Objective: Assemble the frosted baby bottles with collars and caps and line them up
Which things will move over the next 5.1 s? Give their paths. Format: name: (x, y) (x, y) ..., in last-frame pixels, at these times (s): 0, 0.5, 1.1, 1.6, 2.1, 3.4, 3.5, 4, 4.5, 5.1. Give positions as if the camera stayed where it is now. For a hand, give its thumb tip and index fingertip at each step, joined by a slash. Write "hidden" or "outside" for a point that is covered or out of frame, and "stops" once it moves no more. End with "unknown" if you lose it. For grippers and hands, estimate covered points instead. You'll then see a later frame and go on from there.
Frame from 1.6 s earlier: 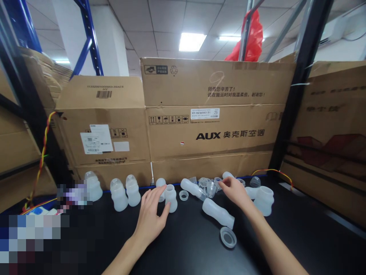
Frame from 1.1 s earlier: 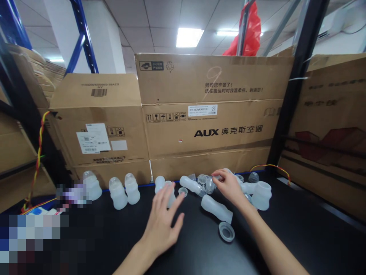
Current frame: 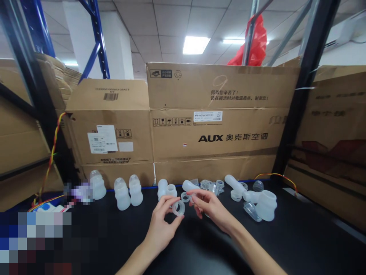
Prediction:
frosted baby bottle: (172, 192) (172, 192) (172, 192) (172, 192) (172, 192) (173, 204) (173, 205) (176, 210) (178, 205) (176, 208)
wide translucent collar ring: (178, 208) (182, 213) (186, 223) (188, 230) (188, 217) (162, 194) (162, 195) (167, 199) stops
clear silicone nipple: (191, 199) (186, 209) (181, 223) (183, 229) (183, 215) (158, 191) (158, 191) (162, 194) hidden hidden
left hand: (180, 214)/(182, 201) (185, 219)/(187, 203) (195, 240)/(191, 215) (198, 247)/(197, 219) (185, 220)/(187, 211) (158, 188)/(156, 188) (159, 189)/(158, 190) (167, 196)/(161, 194) (164, 191)/(160, 193) (165, 192)/(160, 193)
right hand: (193, 197)/(187, 196) (184, 211)/(188, 208) (182, 225)/(183, 213) (181, 230)/(181, 218) (180, 216)/(178, 209) (176, 225)/(167, 219) (177, 224)/(167, 221) (180, 227)/(169, 225) (183, 219)/(173, 209) (181, 216)/(178, 207)

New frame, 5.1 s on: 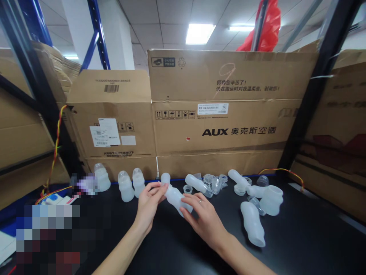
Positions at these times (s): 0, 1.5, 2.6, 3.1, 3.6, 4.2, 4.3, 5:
frosted baby bottle: (179, 201) (186, 197) (172, 211) (173, 208) (174, 205) (174, 208) (175, 209) (181, 218)
wide translucent collar ring: (168, 190) (173, 189) (177, 194) (180, 197) (182, 200) (184, 204) (185, 204) (174, 196)
clear silicone nipple: hidden (168, 185) (180, 186) (184, 192) (186, 195) hidden hidden hidden
clear dome cap: hidden hidden hidden (216, 183) (215, 180) (190, 204) (190, 204) (177, 191)
left hand: (168, 185)/(162, 186) (170, 188)/(178, 189) (181, 198)/(180, 194) (184, 203)/(181, 198) (186, 207)/(182, 200) (188, 214)/(185, 202) (190, 216)/(187, 203) (190, 226)/(189, 220)
right hand: (184, 208)/(180, 200) (186, 204)/(180, 194) (208, 195)/(204, 182) (219, 189)/(214, 182) (212, 175)/(210, 174) (191, 194)/(187, 200) (191, 195)/(187, 202) (186, 204)/(181, 212)

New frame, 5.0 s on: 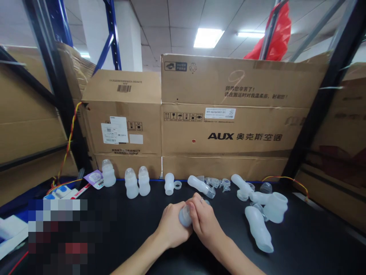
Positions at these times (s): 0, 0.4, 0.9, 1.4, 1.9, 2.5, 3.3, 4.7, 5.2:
frosted baby bottle: (185, 217) (172, 198) (167, 200) (155, 187) (143, 180) (144, 185) stops
wide translucent collar ring: (179, 195) (173, 190) (167, 187) (155, 181) (141, 171) (143, 174) stops
clear dome cap: (182, 191) (175, 184) (167, 182) (155, 178) (140, 166) (143, 170) stops
slim frosted baby bottle: (169, 183) (169, 183) (169, 183) (169, 183) (169, 183) (169, 183) (170, 191) (165, 191) (165, 191)
small clear silicone nipple: hidden hidden hidden hidden hidden hidden (226, 187) (202, 188) (199, 196)
left hand: (194, 226)/(193, 220) (181, 200)/(177, 193) (174, 193)/(164, 182) (161, 184)/(147, 169) (152, 181)/(136, 167) (167, 195)/(174, 184) (167, 195)/(171, 185) (187, 209)/(194, 196) (189, 211)/(193, 197)
right hand: (191, 203)/(185, 211) (193, 200)/(192, 184) (194, 198)/(193, 184) (193, 200)/(191, 185) (199, 194)/(197, 181) (215, 190)/(215, 193) (230, 194)/(224, 183) (203, 193)/(198, 182) (204, 198)/(195, 191)

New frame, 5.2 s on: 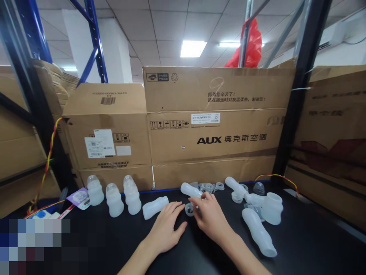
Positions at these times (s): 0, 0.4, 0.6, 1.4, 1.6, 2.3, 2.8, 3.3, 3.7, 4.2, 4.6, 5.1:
slim frosted baby bottle: (155, 207) (155, 207) (155, 207) (155, 207) (155, 207) (155, 207) (159, 206) (176, 216) (180, 218) (180, 221) (179, 224) (177, 224)
small translucent collar ring: (189, 209) (186, 216) (182, 210) (184, 213) (184, 210) (184, 210) (186, 205) (188, 200) (185, 202) (180, 207) (179, 208) (178, 210)
small clear silicone nipple: (192, 207) (190, 215) (187, 210) (185, 210) (184, 210) (177, 211) (180, 203) (186, 197) (184, 197) (181, 199) (180, 202) (180, 204)
left hand: (184, 224)/(187, 207) (184, 225)/(187, 214) (183, 220)/(183, 209) (186, 216)/(188, 207) (186, 217)/(186, 205) (183, 220)/(181, 198) (165, 207)/(165, 195) (177, 208)/(178, 196) (181, 215)/(181, 203) (181, 214)/(181, 202) (180, 211)/(182, 211) (181, 212)/(181, 214)
right hand: (197, 208)/(188, 201) (190, 216)/(179, 206) (189, 212)/(182, 205) (186, 208)/(188, 186) (189, 203)/(190, 185) (183, 208)/(182, 195) (185, 210)/(184, 193) (188, 207)/(188, 192) (188, 207)/(186, 192) (182, 213)/(181, 199) (181, 213)/(179, 202) (181, 215)/(178, 205)

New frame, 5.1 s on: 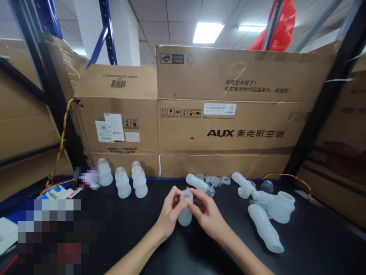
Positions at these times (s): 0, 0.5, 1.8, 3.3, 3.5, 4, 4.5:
slim frosted baby bottle: (185, 211) (180, 206) (176, 209) (179, 198) (179, 197) (179, 200) (177, 197)
small translucent collar ring: (186, 198) (189, 199) (186, 207) (189, 198) (188, 198) (185, 200) (183, 195)
small clear silicone nipple: (187, 192) (193, 195) (192, 207) (194, 198) (192, 198) (187, 200) (184, 195)
left hand: (188, 200)/(187, 202) (190, 209)/(191, 196) (190, 219)/(182, 205) (186, 204)/(184, 191) (185, 204)/(184, 190) (183, 205)/(184, 192) (182, 200)/(182, 189)
right hand: (188, 203)/(184, 193) (187, 202)/(191, 201) (191, 210)/(190, 207) (198, 190)/(201, 217) (198, 192)/(195, 216) (190, 198)/(187, 216) (188, 201)/(183, 212)

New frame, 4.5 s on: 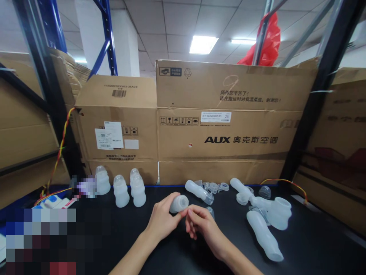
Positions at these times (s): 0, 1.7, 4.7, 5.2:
slim frosted baby bottle: (177, 205) (157, 195) stops
small translucent collar ring: (182, 202) (157, 184) stops
small clear silicone nipple: (184, 202) (158, 179) stops
left hand: (182, 208)/(181, 197) (183, 219)/(196, 209) (187, 219)/(192, 212) (187, 219)/(192, 212)

